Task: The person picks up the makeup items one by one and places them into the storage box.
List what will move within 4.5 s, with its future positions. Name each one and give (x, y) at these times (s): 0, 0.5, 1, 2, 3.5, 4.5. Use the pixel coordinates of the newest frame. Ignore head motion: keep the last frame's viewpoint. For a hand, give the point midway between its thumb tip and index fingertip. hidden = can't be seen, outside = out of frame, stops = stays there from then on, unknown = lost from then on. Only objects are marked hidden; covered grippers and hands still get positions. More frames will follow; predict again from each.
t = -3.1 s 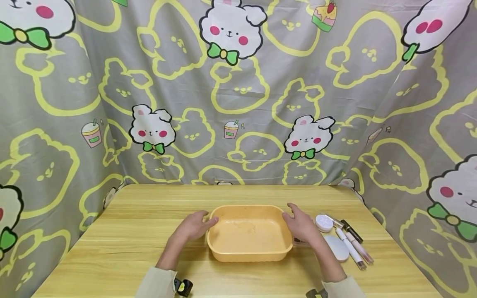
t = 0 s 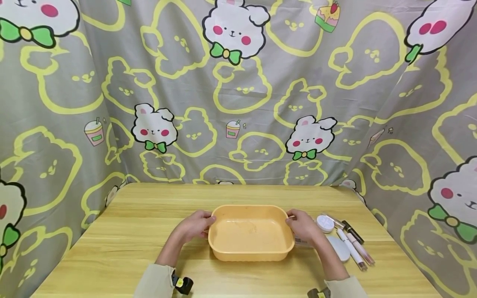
right hand: (286, 219) (287, 219) (297, 214) (300, 219) (301, 232) (299, 232)

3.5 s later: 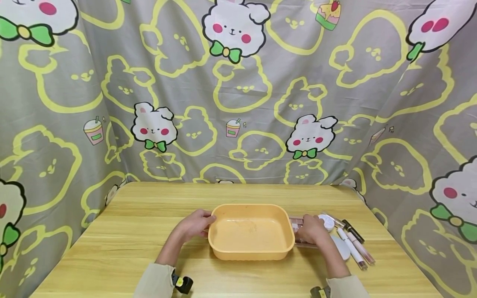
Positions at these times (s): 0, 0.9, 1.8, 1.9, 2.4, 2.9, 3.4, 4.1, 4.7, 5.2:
eyeshadow palette: (303, 233) (303, 233) (303, 233) (303, 233) (303, 233) (303, 231) (303, 228) (302, 225) stops

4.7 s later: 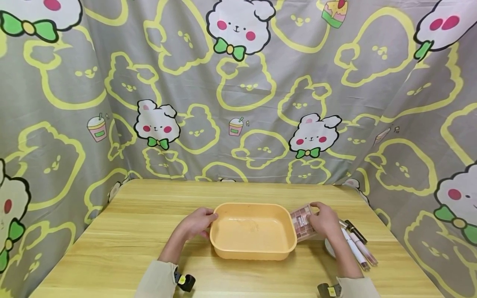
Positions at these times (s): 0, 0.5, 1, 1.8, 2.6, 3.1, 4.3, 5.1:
eyeshadow palette: (304, 223) (304, 222) (304, 221) (307, 214) (309, 210) (307, 208) (285, 214) (265, 225)
right hand: (312, 211) (314, 209) (315, 208) (320, 201) (323, 198) (321, 195) (295, 200) (272, 210)

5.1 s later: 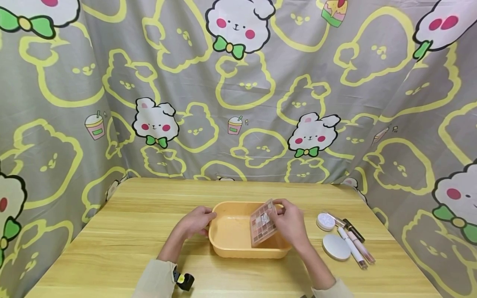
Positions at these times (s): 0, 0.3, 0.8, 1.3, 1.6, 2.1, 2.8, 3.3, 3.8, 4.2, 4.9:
eyeshadow palette: (264, 223) (259, 225) (254, 227) (252, 228) (251, 228) (249, 230) (242, 231) (238, 232) (236, 231) stops
right hand: (271, 209) (266, 212) (260, 216) (260, 218) (260, 218) (259, 219) (252, 223) (251, 225) (250, 231) (247, 232) (246, 235)

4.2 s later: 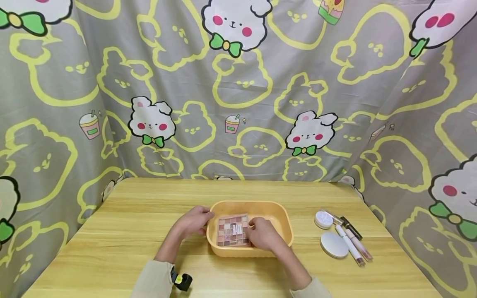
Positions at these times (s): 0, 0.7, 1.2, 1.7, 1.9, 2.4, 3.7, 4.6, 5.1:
right hand: (245, 231) (244, 234) (246, 232) (245, 232) (244, 234) (244, 233) (244, 232) (255, 219) (265, 213)

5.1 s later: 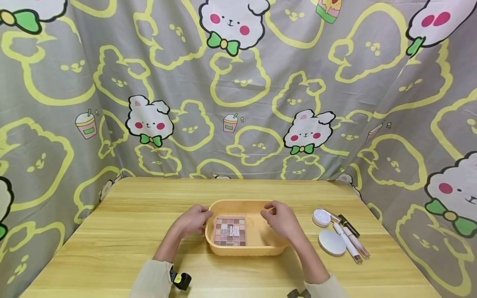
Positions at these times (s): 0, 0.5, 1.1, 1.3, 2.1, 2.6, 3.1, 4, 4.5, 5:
right hand: (264, 212) (274, 209) (284, 207) (289, 206) (314, 209) (321, 214) (326, 221) (327, 232) (328, 231) (323, 232)

